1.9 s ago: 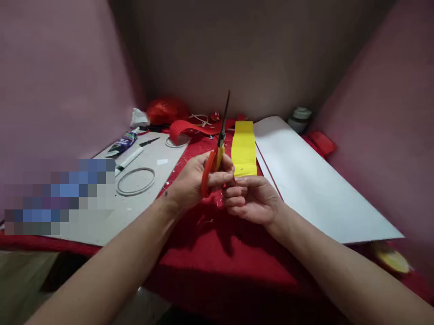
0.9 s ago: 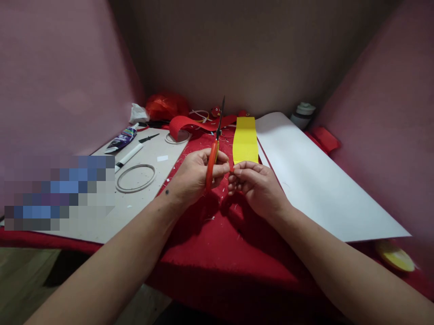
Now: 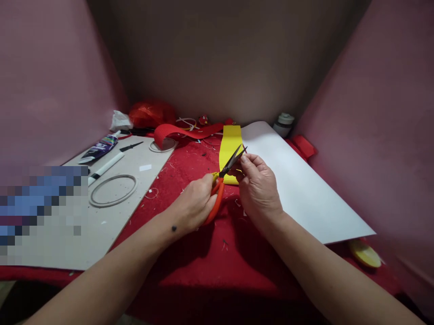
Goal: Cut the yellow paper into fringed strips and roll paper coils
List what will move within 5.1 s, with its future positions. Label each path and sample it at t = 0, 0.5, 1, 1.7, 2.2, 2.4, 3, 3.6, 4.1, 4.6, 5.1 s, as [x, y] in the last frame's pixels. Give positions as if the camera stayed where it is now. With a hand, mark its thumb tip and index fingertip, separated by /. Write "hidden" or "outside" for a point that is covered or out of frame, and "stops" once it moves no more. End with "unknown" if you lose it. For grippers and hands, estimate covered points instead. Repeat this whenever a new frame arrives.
orange and yellow handled scissors: [222, 176] [224, 177] [222, 179] [214, 166] [196, 155] [198, 155] [200, 155] [199, 155] [198, 157] [197, 158] [194, 156]
tiny red paper piece: [241, 156] [241, 159] [239, 161] [234, 164] [219, 172] [216, 177] [214, 180] [215, 176] [223, 168] [228, 167] [232, 164]
left hand: [221, 190]/[219, 193] [220, 192]/[217, 195] [220, 193]/[215, 196] [221, 182]/[217, 189] [217, 174]/[209, 170] [217, 174]/[209, 170] [218, 175]/[210, 171] [217, 174]/[209, 170] [216, 174]/[208, 172] [212, 175]/[205, 173] [203, 173]/[199, 172]
right hand: [242, 156]/[243, 161] [240, 159]/[242, 162] [239, 160]/[241, 162] [235, 162]/[237, 166] [221, 176]/[227, 172] [219, 178]/[226, 167] [215, 183]/[221, 172] [217, 180]/[220, 181] [224, 171]/[226, 172] [227, 169]/[231, 171] [231, 169]/[233, 168]

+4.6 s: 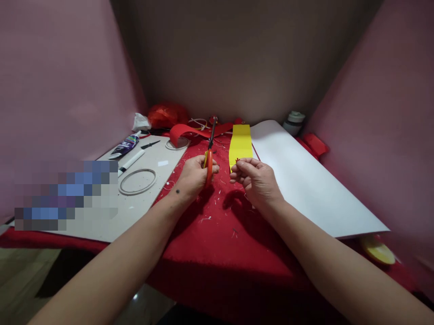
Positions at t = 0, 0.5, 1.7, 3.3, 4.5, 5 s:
orange and yellow handled scissors: [210, 153] [206, 151] hidden [216, 148] [233, 173] [235, 173]
tiny red paper piece: [237, 161] [241, 159] [246, 153] [231, 176] [252, 153] [253, 155]
right hand: [237, 162]/[240, 164] [241, 163]/[242, 162] [245, 157]/[248, 156] [233, 177]/[230, 180] [251, 152]/[254, 155] [252, 153]/[255, 154]

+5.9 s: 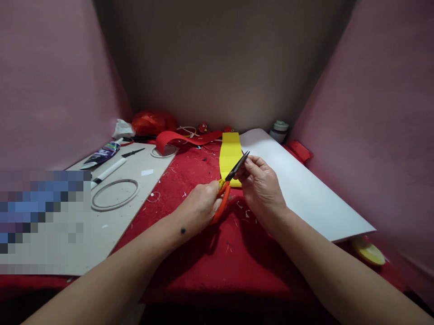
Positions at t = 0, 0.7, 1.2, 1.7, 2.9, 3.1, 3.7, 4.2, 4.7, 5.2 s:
orange and yellow handled scissors: [227, 180] [216, 168] [205, 160] [203, 158] [205, 159] [206, 160] [198, 157] [204, 159] stops
tiny red paper piece: [244, 161] [240, 160] [222, 175] [218, 178] [215, 182] [215, 184] [216, 183] [215, 187] [215, 185] [217, 184]
left hand: [229, 198]/[224, 205] [222, 186]/[219, 192] [219, 177]/[217, 177] [218, 177]/[214, 174] [219, 182]/[213, 178] [218, 183]/[212, 178] [216, 177]/[209, 174] [216, 183]/[211, 178] stops
right hand: [244, 159]/[248, 162] [239, 163]/[243, 162] [224, 175]/[230, 173] [220, 180]/[230, 170] [217, 187]/[221, 188] [218, 186]/[220, 190] [215, 188]/[220, 190] [216, 192]/[219, 191] [216, 189]/[218, 192] [220, 182]/[222, 186]

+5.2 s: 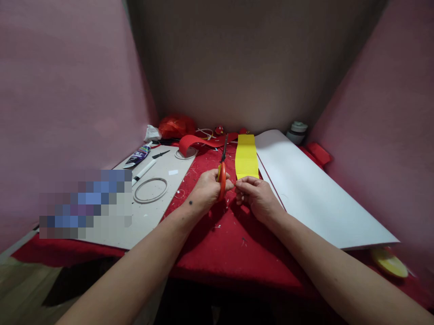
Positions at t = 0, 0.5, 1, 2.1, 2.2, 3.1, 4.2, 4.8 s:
orange and yellow handled scissors: [223, 163] [222, 162] [222, 163] [224, 163] [224, 164] [242, 181] stops
tiny red paper piece: [235, 185] [234, 183] [234, 185] [234, 185] [234, 186] [259, 162] stops
left hand: [235, 185]/[230, 180] [237, 181]/[229, 177] [235, 183]/[230, 178] [236, 184]/[231, 180] [236, 185]/[231, 181] [240, 196]/[240, 196] [238, 198]/[237, 197] [240, 198]/[238, 202]
right hand: [237, 184]/[239, 187] [236, 184]/[238, 189] [236, 186]/[236, 189] [236, 187]/[239, 190] [236, 187]/[239, 190] [260, 162]/[263, 163] [257, 166]/[262, 166] [257, 165]/[261, 166]

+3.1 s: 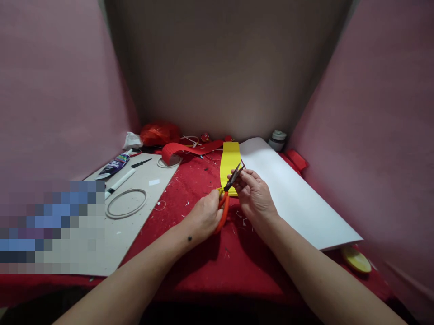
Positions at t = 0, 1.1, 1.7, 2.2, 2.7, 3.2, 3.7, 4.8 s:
orange and yellow handled scissors: [225, 190] [226, 191] [226, 191] [204, 169] [213, 176] [122, 200] [122, 196] [183, 196]
tiny red paper piece: [240, 172] [239, 174] [239, 174] [222, 186] [215, 199] [213, 202] [214, 201] hidden
left hand: [223, 205]/[223, 205] [222, 207]/[221, 207] [223, 207]/[222, 212] [219, 187]/[211, 186] [221, 199]/[215, 196] [122, 225]/[114, 225] [106, 221]/[107, 222] [174, 191]/[171, 192]
right hand: [241, 172]/[244, 173] [239, 175]/[243, 175] [238, 174]/[242, 175] [223, 188]/[226, 189] [214, 201]/[219, 206] [213, 203]/[218, 206] [214, 201]/[219, 204] [207, 211]/[208, 220]

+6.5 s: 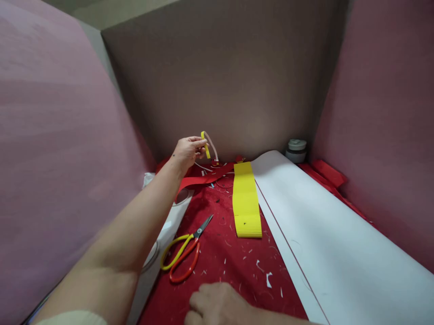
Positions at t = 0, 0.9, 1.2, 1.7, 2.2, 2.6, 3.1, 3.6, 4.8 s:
curled yellow fringed paper strip: [208, 144] [226, 210] [230, 213] [224, 186] [220, 213] [228, 229] [241, 225] [231, 219] [215, 221]
left hand: [209, 142]/[207, 143] [217, 217]/[218, 215] [219, 221]/[218, 220] [217, 222]/[218, 222] [225, 233]/[227, 227] [230, 237]/[233, 232] [235, 242]/[236, 247] [219, 229]/[224, 224] [214, 224]/[218, 219]
right hand: outside [237, 230]/[235, 221] [243, 232]/[244, 226] [241, 236]/[242, 230] [238, 250]/[238, 243] [238, 243]/[241, 253] [254, 215]/[255, 216] [253, 222]/[250, 223] [236, 252]/[238, 253]

